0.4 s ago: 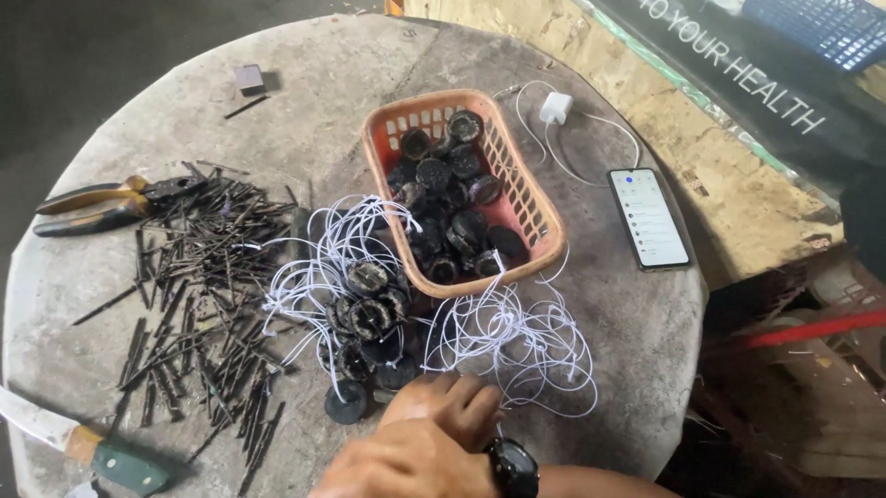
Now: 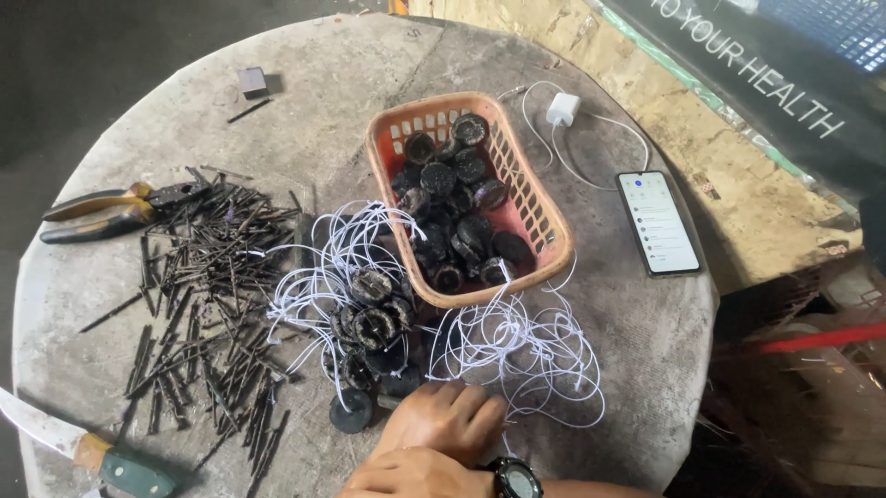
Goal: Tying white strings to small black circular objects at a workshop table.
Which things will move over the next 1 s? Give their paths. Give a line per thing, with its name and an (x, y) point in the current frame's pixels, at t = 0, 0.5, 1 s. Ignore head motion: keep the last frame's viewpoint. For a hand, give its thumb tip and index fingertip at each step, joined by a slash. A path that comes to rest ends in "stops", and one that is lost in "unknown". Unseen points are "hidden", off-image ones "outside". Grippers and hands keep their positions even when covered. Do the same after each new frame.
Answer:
right hand: outside/(327, 480) outside outside

